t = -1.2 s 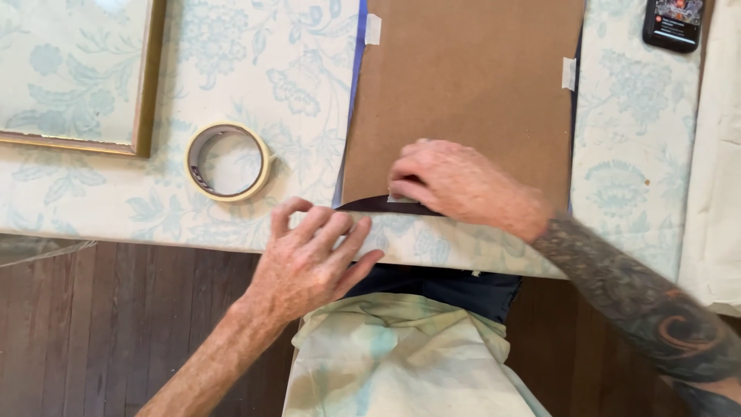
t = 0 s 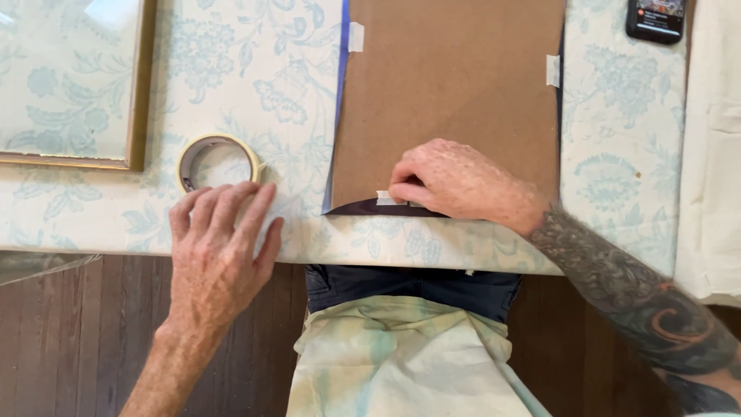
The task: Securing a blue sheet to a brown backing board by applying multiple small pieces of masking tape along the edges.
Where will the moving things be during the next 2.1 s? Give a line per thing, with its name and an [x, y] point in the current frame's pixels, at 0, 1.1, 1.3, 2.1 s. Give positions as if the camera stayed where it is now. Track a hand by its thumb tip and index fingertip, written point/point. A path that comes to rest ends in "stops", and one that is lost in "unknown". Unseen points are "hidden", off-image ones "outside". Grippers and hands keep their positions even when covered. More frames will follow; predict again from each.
roll of masking tape: [219, 169] [254, 195] [260, 194] hidden
left hand: [273, 217]/[272, 188] [290, 229]/[295, 188] [287, 225]/[296, 172] [327, 194]/[333, 189]
right hand: [391, 192]/[402, 199] [302, 197]/[295, 182] [322, 191]/[317, 179] [328, 199]/[330, 178]

